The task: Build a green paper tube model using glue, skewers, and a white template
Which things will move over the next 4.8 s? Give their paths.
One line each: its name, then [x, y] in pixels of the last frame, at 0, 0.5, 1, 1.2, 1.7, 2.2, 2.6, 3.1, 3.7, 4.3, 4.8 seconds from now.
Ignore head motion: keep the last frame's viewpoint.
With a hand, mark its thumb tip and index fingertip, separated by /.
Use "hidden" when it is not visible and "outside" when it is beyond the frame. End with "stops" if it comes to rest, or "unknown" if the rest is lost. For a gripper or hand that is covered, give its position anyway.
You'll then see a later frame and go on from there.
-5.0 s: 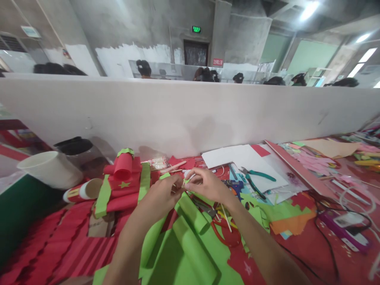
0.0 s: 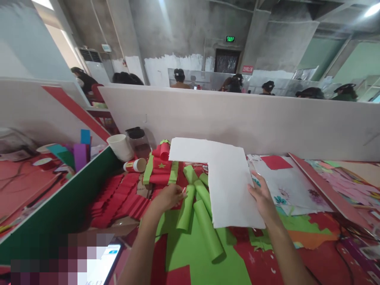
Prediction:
white L-shaped template sheet: [226, 178] [244, 177] [235, 181] [232, 183] [224, 184] [220, 185] [218, 183] [218, 180] [217, 181] [211, 193] [211, 193]
green paper tube: [186, 208] [186, 208] [189, 206] [193, 196] [198, 199] [198, 197] [197, 191] [194, 188] [196, 186] [184, 194] [183, 196]
left hand: [185, 194]/[179, 200] [176, 203]/[172, 208] [186, 203]/[183, 198] [191, 205]/[189, 197] [200, 191]/[195, 183] [200, 191]/[195, 182] [200, 184]/[196, 175] [199, 182]/[197, 176] [201, 180]/[198, 177] [189, 188]/[183, 184] [189, 190]/[186, 187]
right hand: [249, 183]/[251, 173] [261, 188]/[262, 179] unknown

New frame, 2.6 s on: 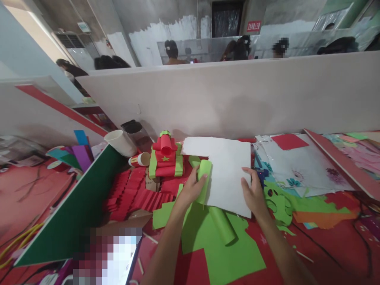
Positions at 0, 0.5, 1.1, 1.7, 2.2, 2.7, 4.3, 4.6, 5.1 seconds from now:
white L-shaped template sheet: [226, 171] [225, 168] [224, 168] [219, 181] stops
green paper tube: [204, 182] [200, 179] [202, 177] [191, 186] [190, 188] [191, 187] [191, 193] [193, 192] [202, 181]
gray-blue pen: hidden hidden hidden hidden hidden hidden hidden [209, 162] [218, 155]
left hand: [206, 174]/[201, 165] [205, 172]/[202, 166] [207, 171]/[204, 167] [195, 179]/[190, 174] [196, 182]/[193, 177] [197, 182]/[196, 175] [193, 188]/[188, 180] [195, 187]/[190, 178] [202, 185]/[197, 168]
right hand: [244, 178]/[244, 169] [236, 177]/[236, 169] [237, 177]/[237, 170] [242, 180]/[239, 176] [253, 160]/[255, 155] [249, 155]/[251, 150] [248, 147]/[242, 145] [218, 161]/[208, 158] [214, 153]/[208, 155]

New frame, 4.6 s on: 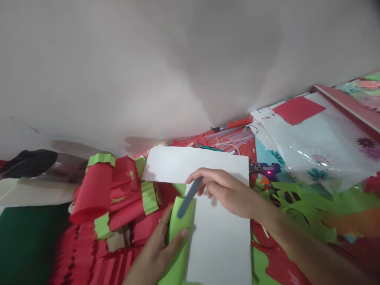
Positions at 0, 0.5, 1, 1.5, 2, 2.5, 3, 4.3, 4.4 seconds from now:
green paper tube: [179, 241] [187, 227] [187, 225] [186, 225] [186, 225] [186, 226] [186, 227] [158, 240] [158, 245]
gray-blue pen: [189, 197] [205, 173] [202, 181] [198, 185] [198, 185] [199, 184] [212, 171] [261, 174] [276, 177]
left hand: [182, 227]/[174, 204] [191, 224]/[177, 196] [191, 222]/[177, 198] [190, 221]/[176, 199] [190, 221]/[177, 200] [189, 221]/[176, 201] [193, 225]/[174, 199] [153, 254]/[145, 228] [149, 260]/[151, 235]
right hand: [206, 188]/[187, 190] [195, 174]/[188, 177] [194, 189]/[193, 193] [195, 193]/[194, 197] [195, 194]/[193, 198] [197, 193]/[194, 196] [205, 174]/[197, 172] [249, 195]/[247, 175] [257, 191]/[260, 170]

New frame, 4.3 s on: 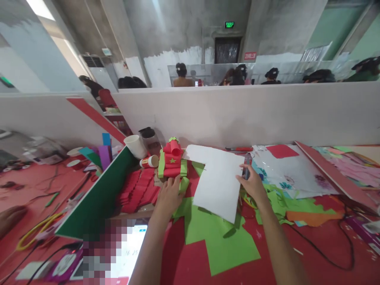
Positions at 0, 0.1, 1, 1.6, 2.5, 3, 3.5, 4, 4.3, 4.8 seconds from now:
white L-shaped template sheet: [218, 179] [221, 176] [234, 166] [238, 164] [242, 160] stops
green paper tube: [182, 189] [182, 190] [177, 197] stops
gray-blue pen: [246, 166] [252, 166] [269, 167] [271, 171] [274, 173] [275, 174] [273, 175] [273, 175] [272, 175] [270, 171]
left hand: [181, 191]/[180, 177] [179, 192]/[183, 180] [202, 200]/[209, 196] [200, 190]/[203, 193] [211, 185]/[208, 185] [215, 188]/[210, 186] [214, 188]/[206, 186] [216, 189]/[207, 185] stops
right hand: [238, 176]/[240, 167] [242, 171]/[246, 163] [258, 168]/[262, 165] [262, 168]/[266, 165] [265, 172]/[270, 167] [265, 170]/[271, 167] [264, 171]/[269, 168] [264, 170]/[270, 169] [263, 170]/[269, 169] [262, 169]/[267, 167]

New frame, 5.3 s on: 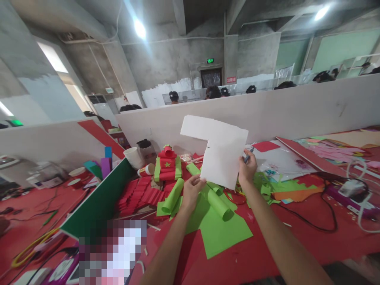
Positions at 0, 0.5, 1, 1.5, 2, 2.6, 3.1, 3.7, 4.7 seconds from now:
white L-shaped template sheet: [221, 151] [216, 148] [213, 150] [212, 152] [212, 151] [208, 154] [206, 155] [203, 154] [215, 159]
gray-blue pen: [248, 156] [241, 156] [238, 156] [237, 158] [237, 157] [234, 156] [233, 158] [223, 159] [212, 160]
short wooden skewer piece: [201, 180] [199, 178] [198, 177] [196, 172] [195, 167] [192, 163] [193, 164] [194, 163] [204, 170]
left hand: [207, 180]/[203, 176] [204, 177]/[197, 176] [202, 177]/[199, 179] [203, 180]/[202, 182] [196, 170]/[198, 168] [194, 163]/[189, 161] [194, 164]/[191, 162] [195, 165]/[192, 162] [207, 169]/[206, 162]
right hand: [240, 158]/[244, 151] [233, 159]/[235, 152] [231, 159]/[233, 153] [230, 160]/[232, 154] [231, 159]/[232, 154] [228, 161]/[229, 155] [227, 161]/[228, 156] [217, 164]/[214, 158] [208, 168]/[207, 168]

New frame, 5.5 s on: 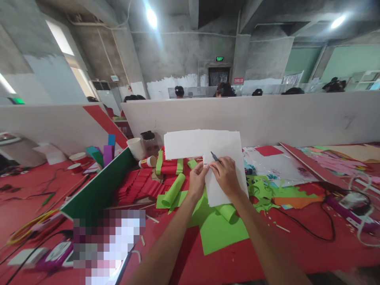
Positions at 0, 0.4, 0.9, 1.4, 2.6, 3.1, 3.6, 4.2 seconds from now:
white L-shaped template sheet: [220, 160] [219, 159] [216, 159] [219, 158] [219, 158] [217, 158] [210, 160] [215, 158]
gray-blue pen: [216, 158] [216, 158] [224, 161] [225, 168] [224, 169] [228, 167] [239, 162] [245, 164]
short wooden skewer piece: [207, 165] [207, 165] [205, 164] [206, 165] [207, 164] [206, 164] [199, 163] [202, 161]
left hand: [210, 166]/[210, 162] [209, 166]/[209, 161] [207, 165]/[207, 161] [208, 166]/[208, 162] [208, 166]/[208, 162] [208, 165]/[207, 161] [201, 164]/[201, 163] [201, 163]/[198, 165]
right hand: [211, 167]/[211, 167] [211, 167]/[210, 167] [218, 172]/[222, 153] [217, 168]/[215, 164] [216, 168]/[215, 166] [219, 165]/[218, 164] [229, 162]/[233, 158] [233, 160]/[239, 161]

